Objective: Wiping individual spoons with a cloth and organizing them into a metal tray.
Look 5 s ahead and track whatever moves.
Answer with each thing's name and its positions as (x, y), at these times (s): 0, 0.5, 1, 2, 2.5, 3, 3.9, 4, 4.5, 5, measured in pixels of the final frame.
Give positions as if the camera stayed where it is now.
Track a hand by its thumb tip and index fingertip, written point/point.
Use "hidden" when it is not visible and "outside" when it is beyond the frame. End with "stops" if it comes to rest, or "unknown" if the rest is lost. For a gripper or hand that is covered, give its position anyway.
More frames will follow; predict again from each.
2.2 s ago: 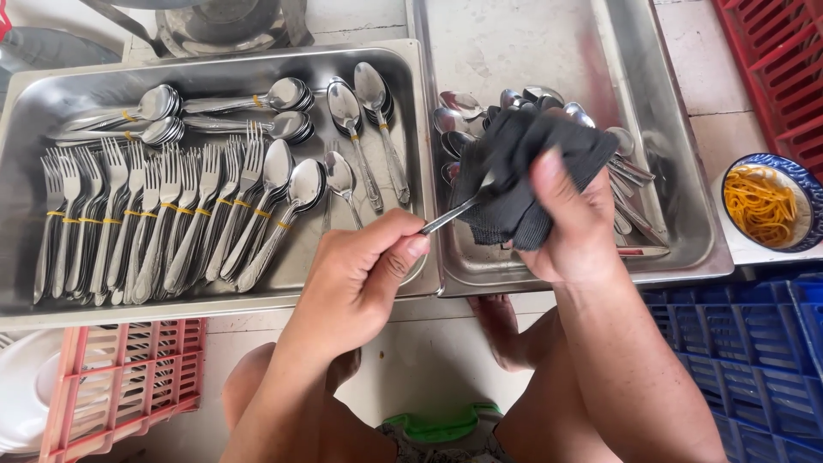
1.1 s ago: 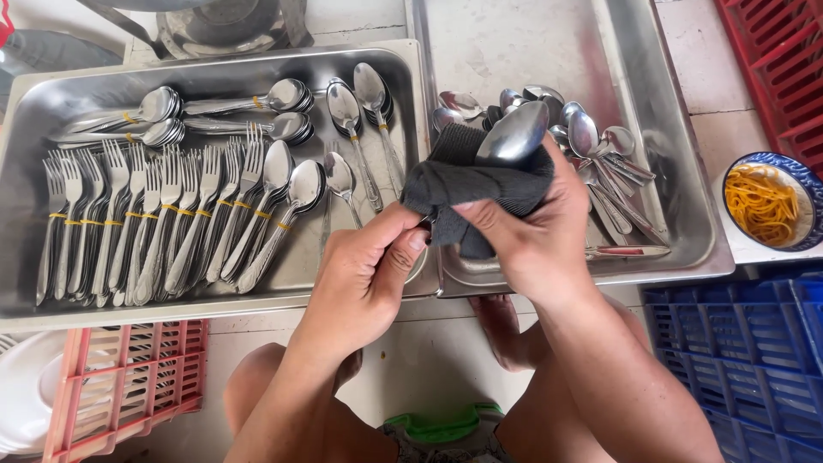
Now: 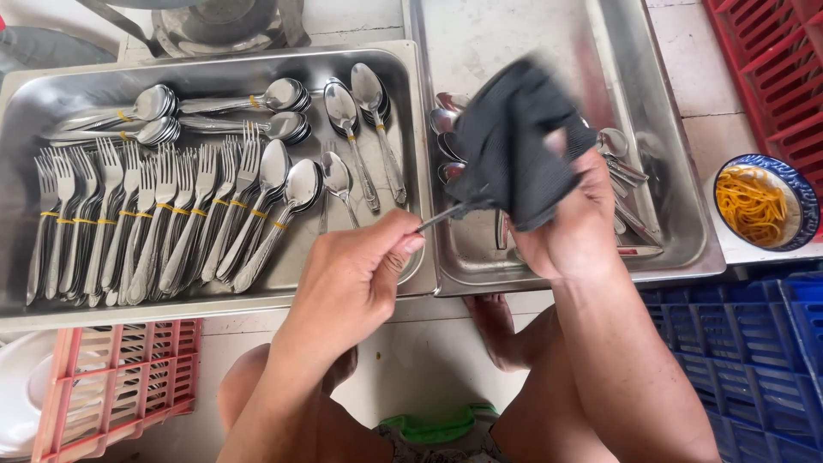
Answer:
dark gray cloth: (517, 141) (488, 181) (510, 147) (435, 223) (395, 298) (632, 143) (690, 159) (672, 164) (508, 206) (426, 211)
steel spoon: (457, 210) (446, 215) (458, 211) (438, 171) (364, 241) (359, 197) (365, 213) stops
left hand: (411, 241)/(408, 253) (380, 241)/(392, 256) (405, 241)/(400, 263) (417, 251)/(396, 261) (354, 238)/(381, 245) (360, 195)/(367, 199) (349, 215)/(344, 215) (353, 209)/(332, 208) (434, 195)/(410, 188) (396, 181)/(366, 157)
right hand: (557, 140)/(527, 108) (490, 172)/(510, 169) (527, 144)/(496, 133) (438, 216)/(434, 185) (400, 297)/(385, 297) (665, 134)/(587, 69) (739, 149)/(651, 60) (706, 149)/(619, 67) (561, 163)/(450, 103) (468, 236)/(430, 175)

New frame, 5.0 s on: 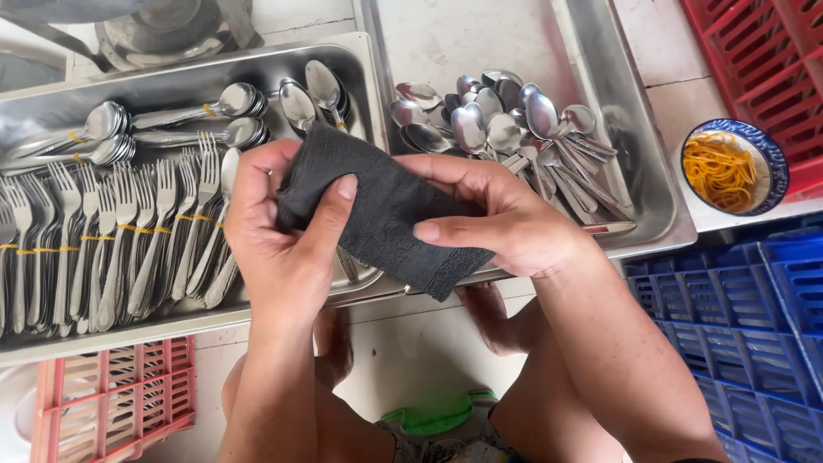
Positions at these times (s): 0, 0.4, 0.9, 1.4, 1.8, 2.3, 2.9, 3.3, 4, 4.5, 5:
dark gray cloth: (379, 208) (624, 90) (683, 104) (653, 90) (558, 83) (338, 146) (418, 140) (414, 147) (419, 143) (421, 146) (420, 151)
steel spoon: (476, 152) (476, 152) (474, 162) (448, 161) (436, 157) (372, 198) (419, 200) (413, 199) (407, 198) (408, 205) (408, 209)
left hand: (345, 180)/(310, 159) (448, 193)/(452, 182) (480, 217)/(482, 195) (444, 200)/(456, 188) (445, 210)/(430, 163) (378, 230)/(369, 251) (411, 211)/(439, 222) (406, 212)/(430, 229) (394, 220)/(421, 230) (395, 229)/(418, 238) (395, 231)/(418, 242)
right hand: (422, 232)/(382, 170) (637, 107)/(668, 60) (704, 94)/(690, 49) (671, 81)/(678, 72) (538, 85)/(578, 64) (411, 138)/(394, 150) (436, 116)/(422, 141) (411, 137)/(416, 133) (428, 121)/(415, 138) (431, 130)/(425, 138) (427, 129)/(428, 143)

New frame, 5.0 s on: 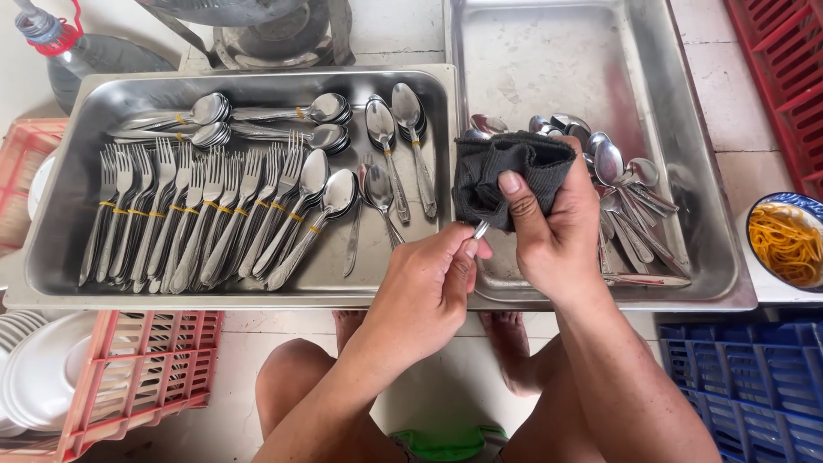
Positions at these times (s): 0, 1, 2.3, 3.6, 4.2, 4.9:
dark gray cloth: (509, 176) (504, 177) (505, 179) (513, 181) (524, 184) (511, 197)
right hand: (520, 158)/(517, 170) (511, 163)/(511, 170) (509, 169)/(513, 172) (513, 165)/(511, 163) (514, 176)/(514, 171) (523, 179)/(513, 165)

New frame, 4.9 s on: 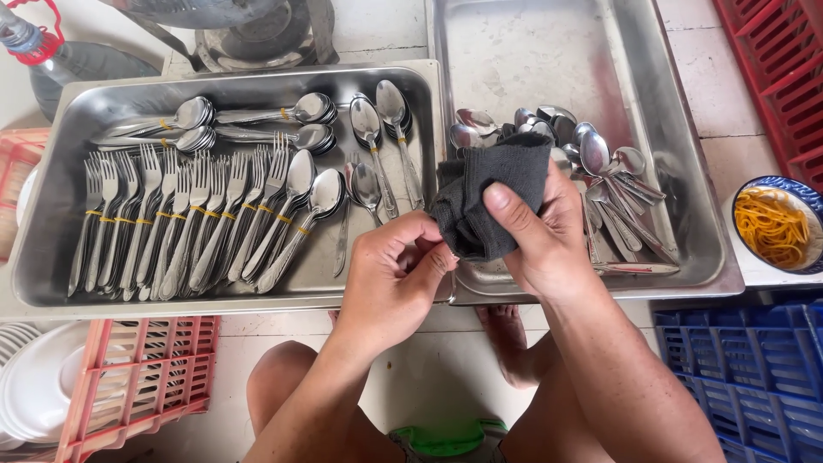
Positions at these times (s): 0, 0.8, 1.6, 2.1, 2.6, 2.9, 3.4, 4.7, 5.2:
dark gray cloth: (491, 193) (519, 180) (497, 189) (521, 167) (471, 202) (440, 263) (425, 271) (470, 180) (504, 174)
steel spoon: (460, 229) (477, 235) (466, 233) (472, 218) (489, 178) (420, 221) (386, 202) (465, 214) (476, 222)
left hand: (461, 244)/(458, 258) (468, 242)/(461, 260) (464, 249)/(460, 261) (460, 241)/(461, 250) (456, 243)/(458, 269) (398, 213)/(416, 202) (402, 208)/(408, 193) (446, 229)/(459, 245) (459, 242)/(476, 253)
right hand: (502, 174)/(491, 161) (531, 142)/(511, 169) (499, 174)/(493, 169) (525, 152)/(518, 146) (469, 181)/(468, 202) (426, 247)/(430, 261) (416, 257)/(426, 274) (501, 156)/(509, 133) (513, 151)/(519, 144)

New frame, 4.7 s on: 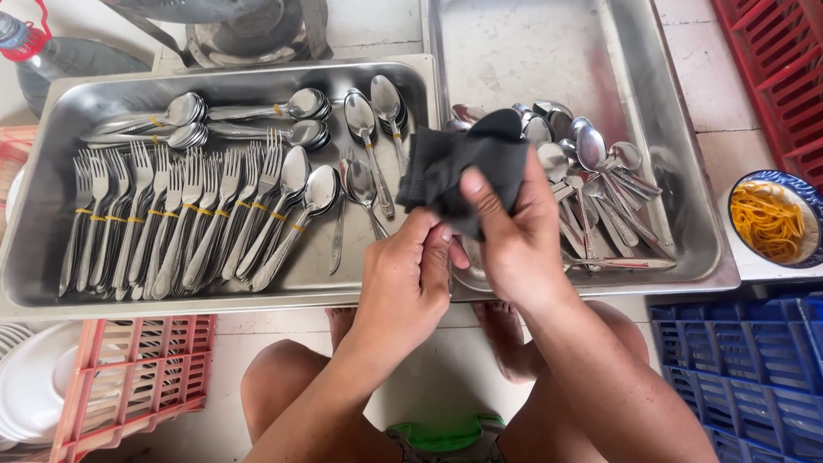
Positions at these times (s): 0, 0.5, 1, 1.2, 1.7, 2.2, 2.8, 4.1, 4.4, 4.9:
dark gray cloth: (465, 177) (499, 170) (504, 176) (554, 147) (605, 140) (742, 151) (813, 167) (737, 133) (657, 119) (530, 128)
steel spoon: (460, 212) (471, 218) (472, 218) (470, 221) (368, 211) (380, 223) stops
steel spoon: (601, 264) (601, 264) (601, 264) (601, 264) (601, 264) (601, 264) (601, 264) (535, 167) (456, 122) (491, 195)
left hand: (441, 227)/(455, 243) (454, 240)/(472, 251) (452, 243)/(468, 242) (444, 253)/(455, 254) (371, 219)/(369, 227) (380, 238)/(363, 236) (589, 249)/(601, 255) (538, 140)/(574, 92) (408, 139)/(392, 132) (476, 221)/(460, 212)
right hand: (497, 152)/(504, 129) (508, 147)/(514, 140) (520, 147)/(519, 152) (561, 136)/(577, 127) (636, 130)/(645, 97) (805, 169)/(733, 104) outside (811, 155)/(747, 88) (738, 131)/(666, 82) (538, 138)/(559, 108)

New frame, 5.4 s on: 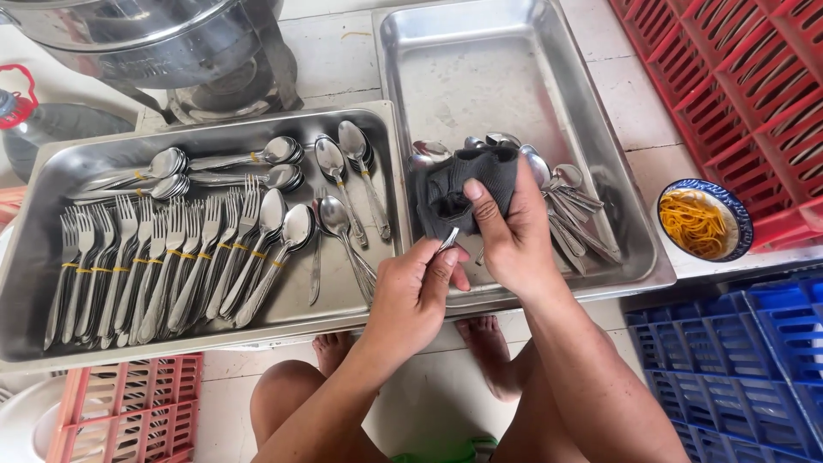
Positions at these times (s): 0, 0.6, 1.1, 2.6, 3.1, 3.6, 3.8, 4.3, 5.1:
dark gray cloth: (465, 188) (461, 198) (459, 195) (464, 202) (465, 206) (462, 200) (464, 203) stops
steel spoon: (453, 234) (442, 235) (443, 243) (445, 250) stops
left hand: (450, 249)/(469, 259) (438, 255)/(455, 266) (443, 253)/(460, 267) (447, 261)/(461, 275) (454, 263)/(467, 279) (451, 261)/(463, 277) (450, 262)/(465, 276) (454, 265)/(467, 283) (452, 262)/(465, 286)
right hand: (474, 169)/(471, 173) (464, 178)/(465, 186) (462, 187)/(464, 176) (457, 198)/(464, 181) (476, 191)/(469, 203) (469, 185)/(473, 181) (480, 181)/(471, 192) (472, 188)/(464, 192) (480, 189)/(469, 202)

